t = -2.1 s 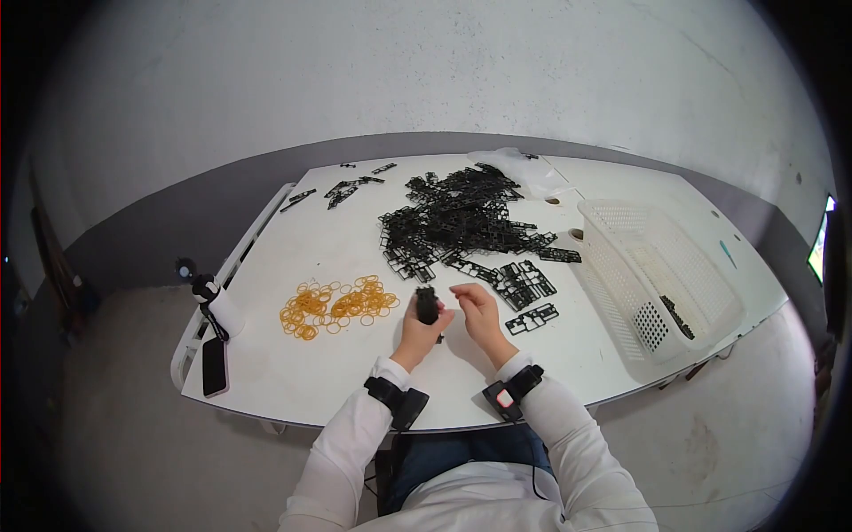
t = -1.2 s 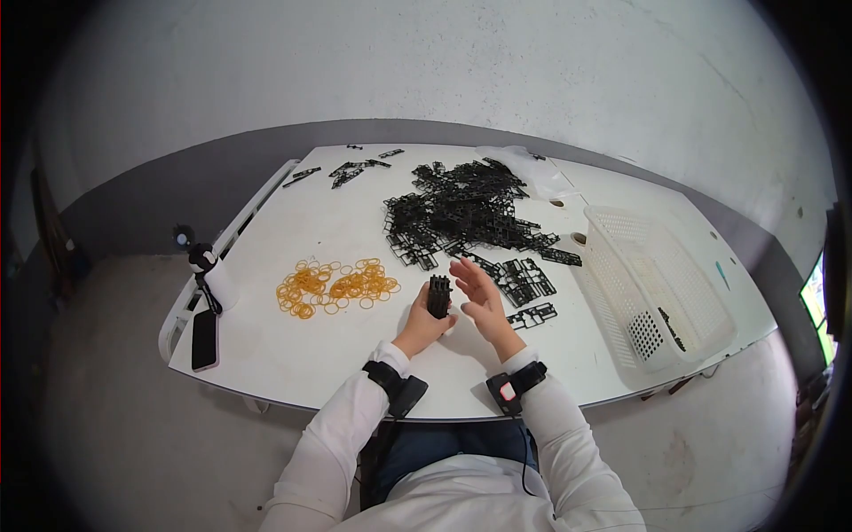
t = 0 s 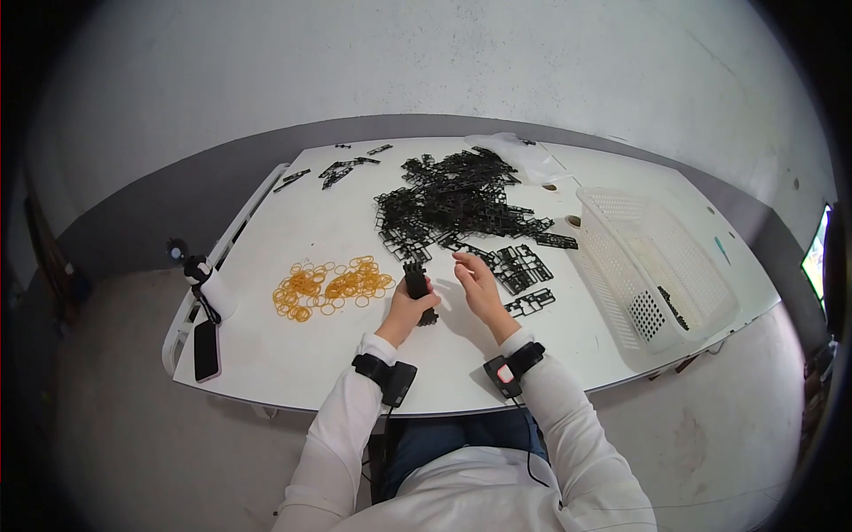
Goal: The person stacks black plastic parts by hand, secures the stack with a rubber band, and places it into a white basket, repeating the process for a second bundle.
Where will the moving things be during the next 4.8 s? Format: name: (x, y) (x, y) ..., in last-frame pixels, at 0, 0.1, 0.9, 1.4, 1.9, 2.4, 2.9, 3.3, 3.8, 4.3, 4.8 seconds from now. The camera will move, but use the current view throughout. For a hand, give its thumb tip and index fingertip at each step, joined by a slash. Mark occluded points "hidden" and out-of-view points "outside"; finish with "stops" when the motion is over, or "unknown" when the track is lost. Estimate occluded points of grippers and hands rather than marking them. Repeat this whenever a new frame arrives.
stack of black plastic parts: (418, 290) (421, 290) (428, 293) (430, 296) (432, 297) (434, 295) (432, 295) (430, 294) (435, 294) (435, 294) (421, 292)
flat black plastic frame: (530, 303) (530, 303) (505, 308) (457, 295) (443, 294) hidden hidden hidden hidden hidden hidden
flat black plastic frame: (506, 277) (506, 277) (506, 277) (506, 277) (506, 277) (506, 277) (506, 277) (506, 277) (500, 278) (501, 271) (481, 282)
left hand: (438, 301)/(429, 283) (439, 301)/(431, 284) (446, 310)/(438, 289) (451, 314)/(444, 293) (452, 318)/(443, 284) (451, 320)/(442, 281) (452, 319)/(442, 284) (452, 316)/(441, 283) (453, 315)/(441, 290) (453, 317)/(444, 290) (441, 299)/(431, 283)
right hand: (454, 273)/(453, 258) (473, 272)/(471, 258) (515, 314)/(499, 302) (468, 287)/(457, 266) (449, 294)/(441, 272) (450, 293)/(445, 270) (446, 297)/(444, 272) (447, 296)/(445, 269) (508, 278)/(522, 274) (505, 279)/(515, 272) (492, 291)/(495, 282)

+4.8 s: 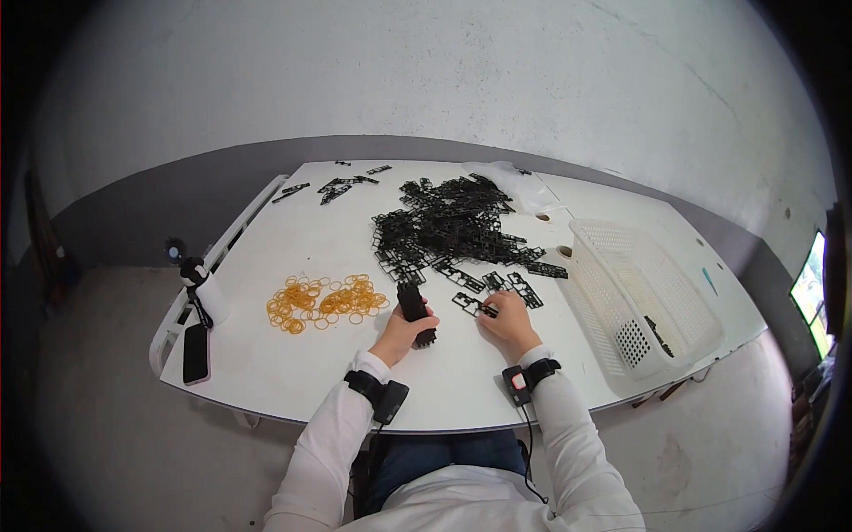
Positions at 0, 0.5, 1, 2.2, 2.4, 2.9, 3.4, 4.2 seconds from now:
stack of black plastic parts: (415, 313) (406, 308) (394, 306) (415, 312) (414, 312) (421, 311) (436, 319) (410, 307)
flat black plastic frame: (474, 306) (470, 326) (457, 318) (426, 309) (425, 310) hidden hidden hidden
flat black plastic frame: (497, 283) (497, 283) (497, 283) (497, 283) (497, 283) (497, 283) (502, 285) (477, 310)
left hand: (435, 321)/(426, 305) (423, 310)/(417, 300) (407, 298)/(405, 297) unknown
right hand: (484, 316)/(487, 307) (485, 315)/(483, 305) (469, 333)/(468, 321) (440, 327)/(429, 306) (440, 328)/(430, 308) (452, 323)/(440, 309) (506, 300)/(515, 295) (491, 317)/(490, 306)

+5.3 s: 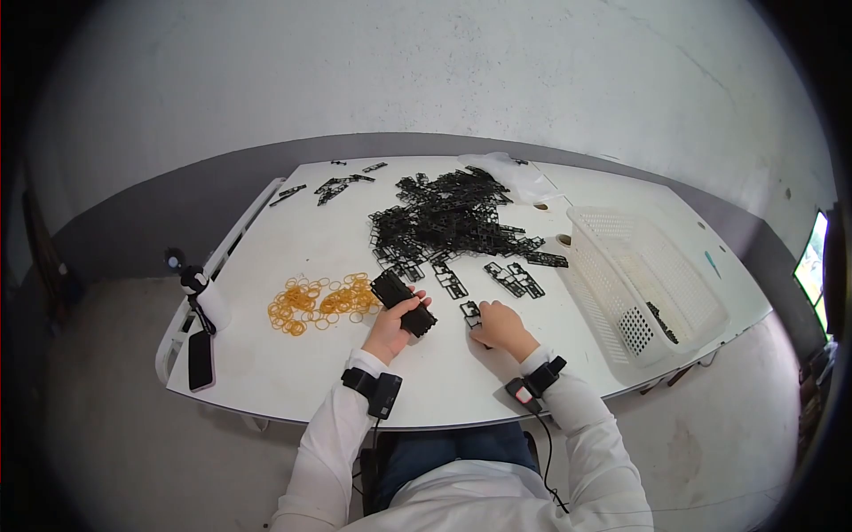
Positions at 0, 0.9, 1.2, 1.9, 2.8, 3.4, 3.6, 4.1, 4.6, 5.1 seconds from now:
stack of black plastic parts: (402, 303) (418, 308) (417, 310) (426, 312) (430, 313) (429, 332) (431, 333) (404, 305) stops
flat black plastic frame: (473, 317) (430, 305) (430, 307) hidden hidden hidden hidden hidden hidden hidden
left hand: (414, 299)/(412, 288) (432, 316)/(433, 301) (430, 314)/(430, 299) (447, 333)/(438, 307) (449, 340)/(440, 309) (446, 334)/(437, 303) (448, 333)/(439, 303) (421, 304)/(415, 293) (412, 298)/(406, 290) (416, 298)/(409, 290)
right hand: (471, 330)/(487, 315) (438, 314)/(433, 293) (437, 316)/(430, 304) (446, 315)/(443, 305) (434, 319)/(432, 275) (415, 318)/(416, 309) (416, 317)/(415, 309) (432, 321)/(429, 298) (423, 334)/(419, 297) (423, 340)/(425, 297)

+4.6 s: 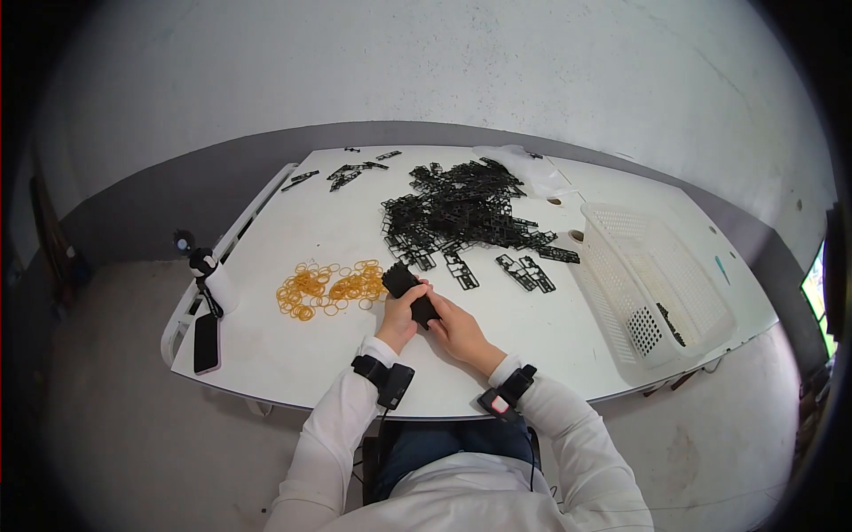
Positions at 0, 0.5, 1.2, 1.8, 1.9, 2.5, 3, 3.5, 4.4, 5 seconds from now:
stack of black plastic parts: (411, 294) (414, 294) (422, 296) (424, 299) (424, 300) (387, 281) (288, 280) (395, 302) (448, 309) (450, 310)
yellow rubber band: hidden hidden hidden hidden hidden hidden (352, 278) (412, 281) (469, 282) (460, 282)
left hand: (423, 287)/(417, 278) (427, 287)/(420, 278) (443, 303)/(431, 282) (448, 308)/(435, 281) (448, 310)/(435, 282) (402, 275)/(394, 264) (289, 267)/(287, 263) (404, 297)/(407, 286) (466, 319)/(460, 297) (470, 323)/(465, 301)
right hand: (432, 323)/(430, 286) (432, 330)/(437, 286) (449, 327)/(433, 297) (436, 310)/(418, 278) (441, 310)/(422, 276) (425, 287)/(423, 254) (354, 280)/(360, 275) (411, 273)/(413, 277) (474, 285)/(471, 268) (451, 300)/(448, 275)

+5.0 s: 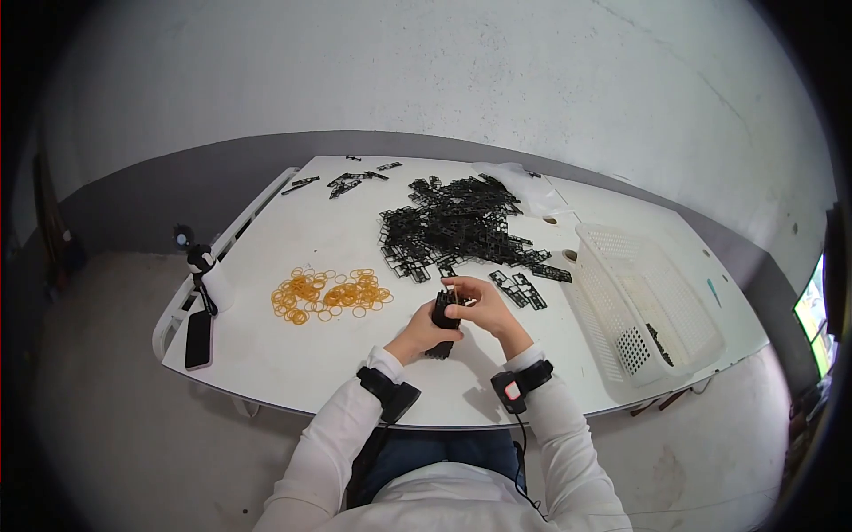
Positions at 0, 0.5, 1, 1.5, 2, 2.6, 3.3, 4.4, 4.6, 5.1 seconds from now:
stack of black plastic parts: (443, 322) (448, 319) (396, 329) (435, 335) (444, 323) (438, 324) (457, 314) (453, 316) (450, 314) (433, 330)
yellow rubber band: (454, 295) (452, 298) (442, 317) (433, 334) hidden hidden hidden hidden hidden hidden
yellow rubber band: hidden hidden hidden hidden hidden (321, 284) (354, 332) (381, 347) (381, 339) (412, 313)
left hand: (462, 335)/(458, 314) (464, 332)/(460, 298) (419, 333)/(415, 312) (426, 359)/(422, 324) (323, 315)/(314, 311) (318, 294)/(313, 289) (361, 325)/(352, 325) (391, 327)/(407, 326) (394, 321)/(400, 308) (420, 319)/(422, 293)
right hand: (445, 312)/(443, 288) (453, 318)/(443, 298) (397, 314)/(396, 271) (436, 350)/(421, 310) (462, 340)/(456, 312) (445, 344)/(448, 310) (456, 329)/(462, 305) (462, 331)/(462, 303) (451, 326)/(452, 297) (441, 337)/(433, 312)

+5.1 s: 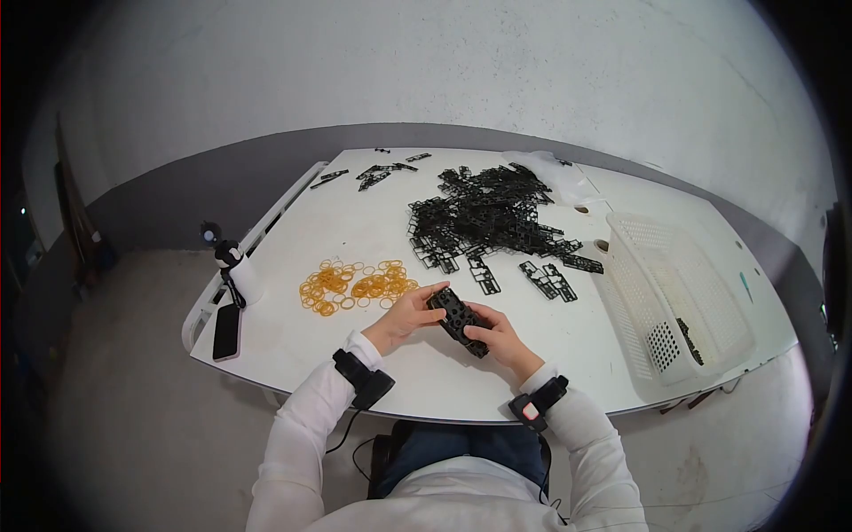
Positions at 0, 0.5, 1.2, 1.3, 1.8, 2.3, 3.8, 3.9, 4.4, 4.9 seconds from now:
stack of black plastic parts: (458, 322) (449, 339) (456, 324) (457, 325) (468, 315) (469, 323) stops
yellow rubber band: (437, 305) (434, 320) (451, 319) (449, 318) (459, 313) (453, 322) hidden hidden hidden (452, 324)
left hand: (444, 311)/(448, 285) (438, 335)/(448, 312) (445, 344)/(452, 318) (437, 341)/(445, 320) (423, 306)/(426, 294) (448, 328)/(442, 296) (461, 343)/(450, 302) (460, 342)/(451, 300) (460, 345)/(453, 300) (441, 308)/(437, 308)
right hand: (466, 330)/(458, 304) (457, 353)/(446, 323) (466, 339)/(461, 305) (465, 339)/(460, 307) (477, 331)/(473, 300) (488, 321)/(492, 289) (484, 356)/(494, 305) (485, 357)/(493, 305) (483, 353)/(491, 305) (497, 306)/(497, 305)

